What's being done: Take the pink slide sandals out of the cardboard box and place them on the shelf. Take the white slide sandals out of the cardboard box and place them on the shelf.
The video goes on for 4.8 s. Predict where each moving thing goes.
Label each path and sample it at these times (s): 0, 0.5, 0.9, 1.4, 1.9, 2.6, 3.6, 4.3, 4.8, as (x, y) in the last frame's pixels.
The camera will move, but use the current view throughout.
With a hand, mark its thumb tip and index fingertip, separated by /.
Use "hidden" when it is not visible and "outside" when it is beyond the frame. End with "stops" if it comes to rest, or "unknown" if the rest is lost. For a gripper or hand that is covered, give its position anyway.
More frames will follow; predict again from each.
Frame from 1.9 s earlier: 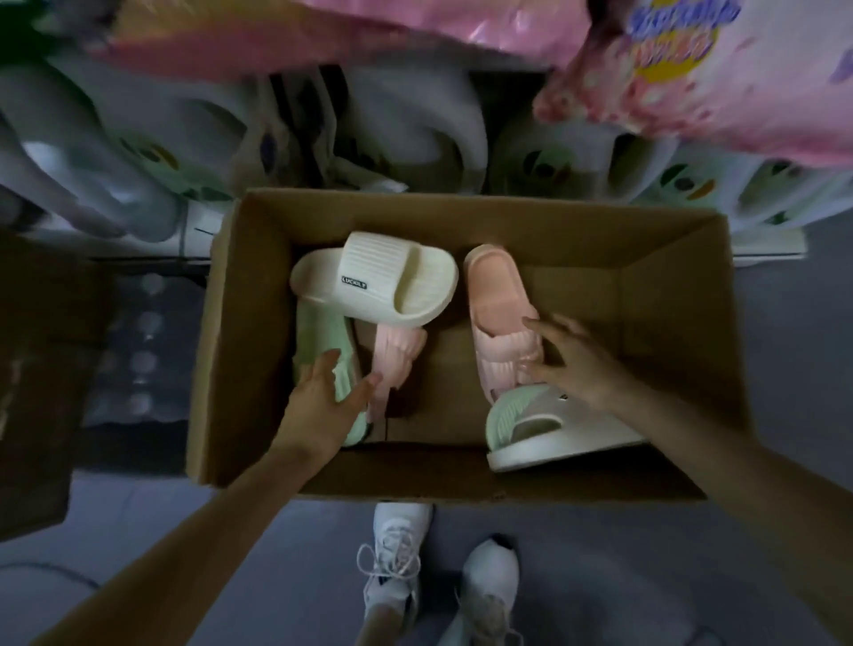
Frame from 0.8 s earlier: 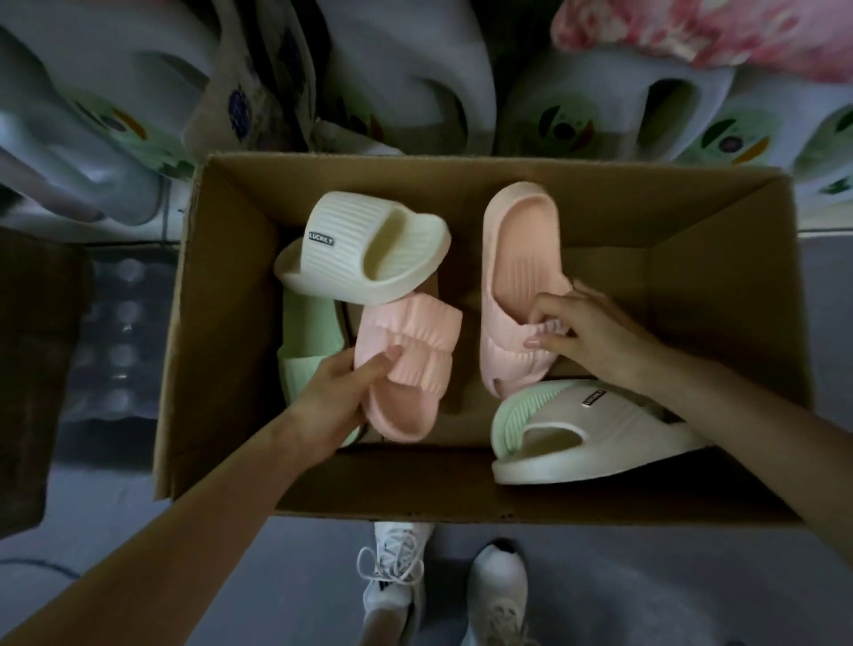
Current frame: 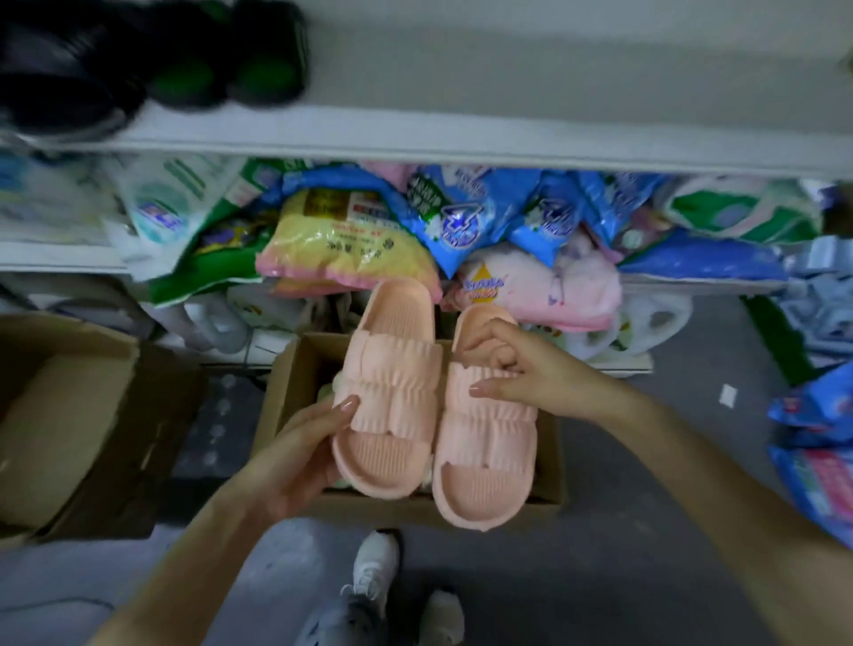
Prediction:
pink slide sandal: (391, 389) (325, 267) hidden hidden (247, 59) (360, 121) (362, 96) (360, 85) (354, 91)
pink slide sandal: (485, 420) (768, 371) hidden hidden (511, 65) (440, 133) (435, 108) (433, 106) (428, 108)

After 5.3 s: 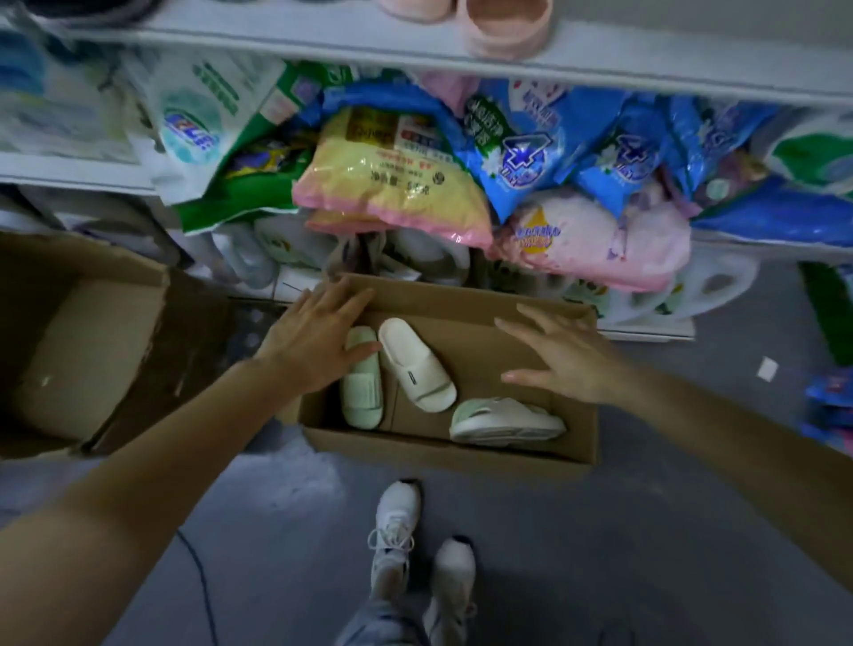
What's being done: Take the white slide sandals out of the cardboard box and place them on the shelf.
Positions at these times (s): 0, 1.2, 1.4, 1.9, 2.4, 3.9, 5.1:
white slide sandal: (417, 365) (418, 363) (415, 371) (415, 377) (470, 287) outside outside
white slide sandal: (509, 422) (492, 430) (489, 430) (500, 399) (633, 333) outside outside
left hand: (381, 342)/(370, 282) (429, 370)/(415, 375) (429, 372)/(418, 377) (442, 364)/(425, 369) (528, 275)/(475, 285) outside outside
right hand: (501, 375)/(495, 314) (473, 393)/(494, 409) (473, 395)/(489, 405) (500, 396)/(503, 389) (619, 312)/(666, 326) outside outside

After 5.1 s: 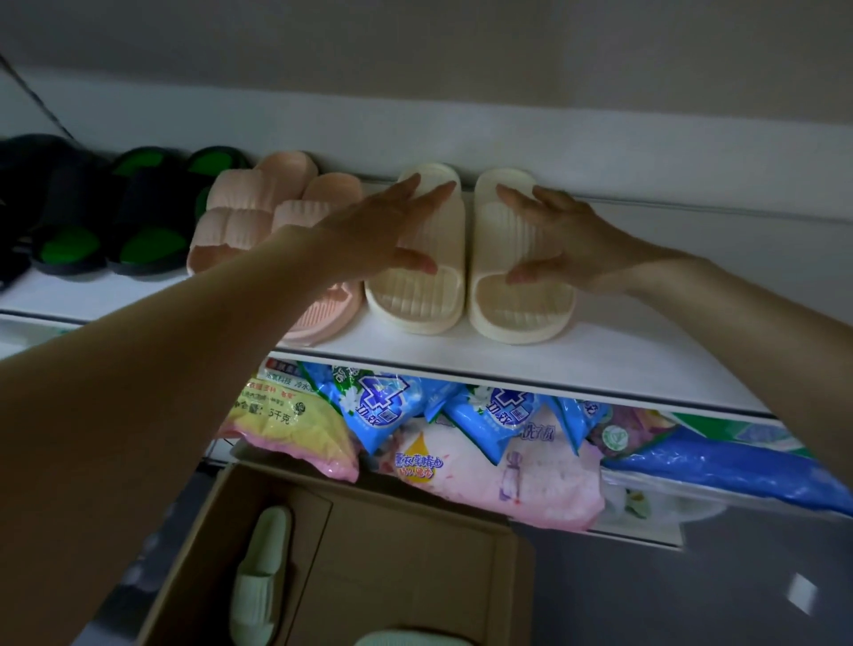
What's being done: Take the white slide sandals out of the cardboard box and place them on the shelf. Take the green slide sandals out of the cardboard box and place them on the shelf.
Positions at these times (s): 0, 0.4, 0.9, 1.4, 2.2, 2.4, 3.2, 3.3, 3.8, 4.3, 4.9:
white slide sandal: (420, 253) (427, 250) (420, 236) stops
green slide sandal: (261, 577) (261, 577) (261, 577) (261, 577) (262, 576) (262, 575) (294, 590) (294, 590) (294, 588) (289, 618) outside
green slide sandal: (413, 639) (413, 639) (413, 639) (413, 639) outside outside outside outside (409, 615) (398, 613) outside
left hand: (435, 267)/(450, 174) (429, 279)/(438, 200) (283, 448)/(326, 363) (216, 602)/(250, 534) (269, 585)/(276, 567) (269, 593)/(275, 573) (304, 601)/(300, 594) (305, 602)/(299, 598) (308, 591)/(293, 595) (314, 620)/(296, 610) outside/(466, 635)
right hand: (503, 280)/(499, 183) (496, 300)/(514, 200) (364, 481)/(400, 358) outside/(368, 582) (357, 633)/(381, 632) (357, 635)/(382, 643) (381, 620)/(414, 620) (380, 624)/(411, 627) (360, 609)/(391, 613) outside/(374, 643) outside

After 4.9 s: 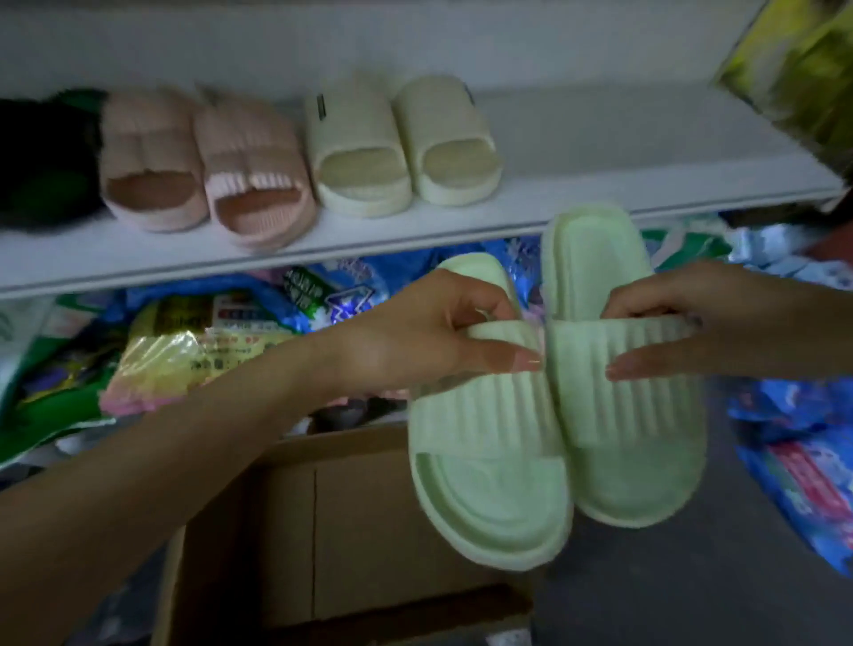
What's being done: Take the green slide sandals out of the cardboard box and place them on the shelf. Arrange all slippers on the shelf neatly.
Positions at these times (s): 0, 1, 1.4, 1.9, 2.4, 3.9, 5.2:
green slide sandal: (485, 420) (554, 138) (548, 138) (592, 83) (592, 83) hidden hidden
green slide sandal: (620, 369) (649, 156) (643, 146) (701, 28) (701, 28) hidden hidden
left hand: (542, 373)/(515, 359) (578, 106)/(565, 102) (570, 106)/(548, 85) (525, 135)/(520, 46) unknown
right hand: (617, 368)/(590, 347) (625, 147)/(612, 140) (613, 133)/(591, 108) (617, 158)/(572, 56) unknown

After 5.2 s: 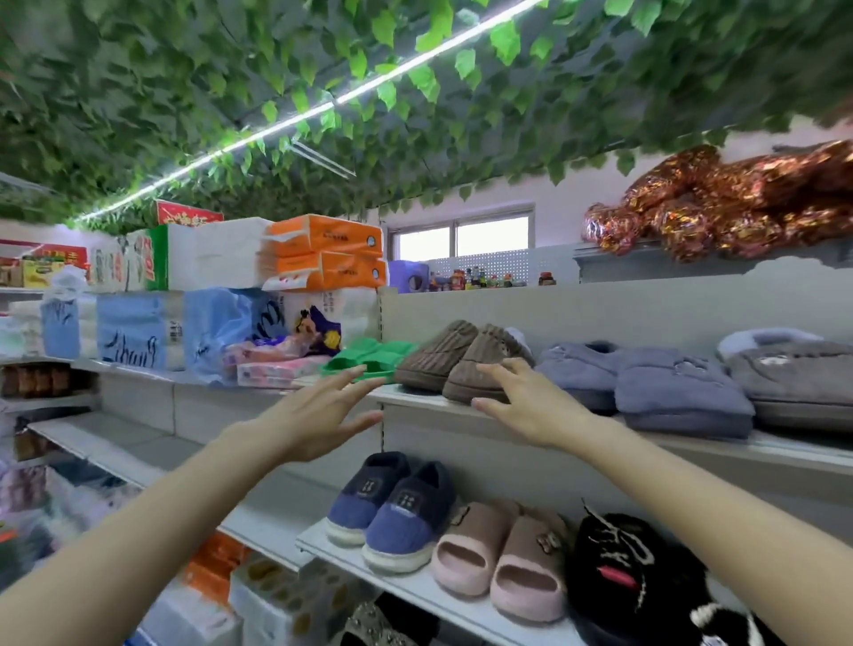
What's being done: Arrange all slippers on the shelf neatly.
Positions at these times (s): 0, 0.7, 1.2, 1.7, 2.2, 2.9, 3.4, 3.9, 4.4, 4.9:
gray-blue plush slipper: (680, 392) (680, 392) (680, 389) (661, 379) (682, 386) stops
left hand: (394, 413)/(389, 370) (398, 386)/(425, 362) (569, 371)/(577, 348) (589, 379)/(598, 367) (729, 346)/(724, 341) outside outside outside unknown
right hand: (469, 397)/(474, 360) (466, 389)/(465, 360) (625, 395)/(640, 367) (649, 399)/(639, 363) (848, 384)/(825, 356) outside outside unknown

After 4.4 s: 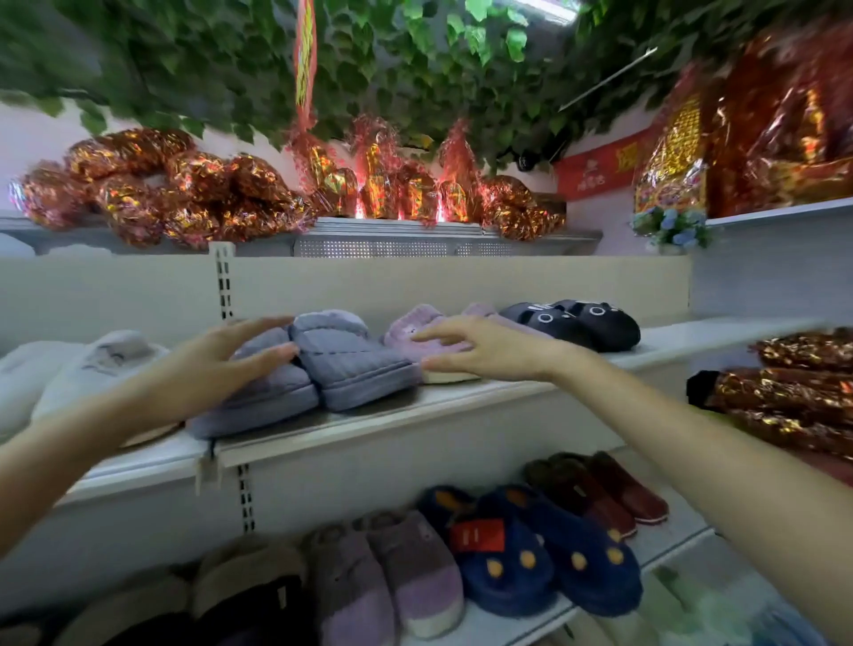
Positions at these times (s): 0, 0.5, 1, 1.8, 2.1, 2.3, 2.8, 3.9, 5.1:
navy slipper with orange pompoms: (584, 557) (584, 557) (584, 557) (605, 544) (583, 541) (565, 531) (562, 528) hidden hidden
left hand: (311, 339)/(311, 314) (527, 343)/(482, 336) (480, 344)/(455, 332) (590, 528)/(537, 499) (576, 578)/(521, 547) (570, 577)/(523, 546) (544, 596)/(497, 555) outside outside
right hand: (419, 365)/(409, 339) (550, 365)/(520, 329) (511, 359)/(496, 342) (645, 598)/(591, 527) (616, 591)/(580, 536) (595, 578)/(566, 523) (575, 569)/(539, 510) outside outside

